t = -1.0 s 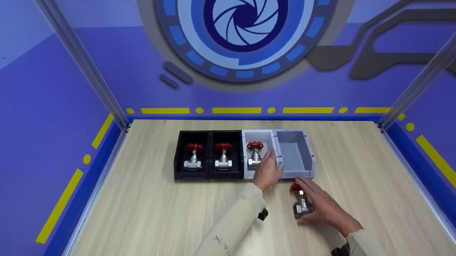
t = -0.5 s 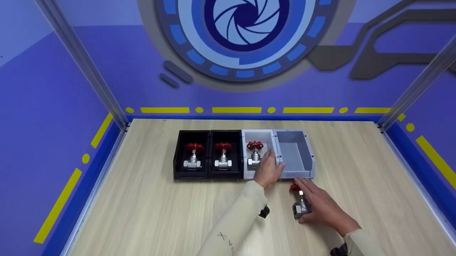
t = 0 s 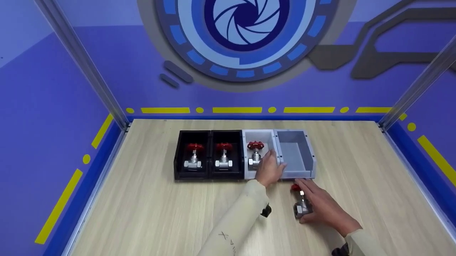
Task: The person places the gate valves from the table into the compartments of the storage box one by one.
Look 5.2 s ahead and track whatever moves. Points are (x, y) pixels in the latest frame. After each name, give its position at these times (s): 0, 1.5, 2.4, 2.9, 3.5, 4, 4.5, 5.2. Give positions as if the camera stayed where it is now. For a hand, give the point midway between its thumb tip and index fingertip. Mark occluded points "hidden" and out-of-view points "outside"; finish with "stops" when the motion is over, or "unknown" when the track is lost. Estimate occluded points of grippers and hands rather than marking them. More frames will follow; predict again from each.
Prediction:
gate valve with red handwheel: (301, 202) (300, 202) (301, 197) (301, 193) (300, 184) (299, 179) (298, 175) (298, 168)
right hand: (300, 202) (302, 199) (301, 196) (301, 191) (300, 184) (299, 180) (297, 175) (298, 168)

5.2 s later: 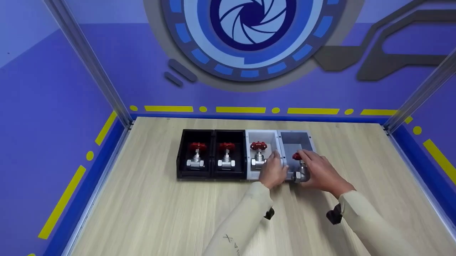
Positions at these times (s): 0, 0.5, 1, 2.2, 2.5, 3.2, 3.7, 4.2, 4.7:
gate valve with red handwheel: (301, 169) (300, 166) (299, 162) (295, 158) (295, 158) (293, 156) stops
right hand: (301, 169) (299, 167) (298, 164) (294, 159) (294, 159) (293, 157) stops

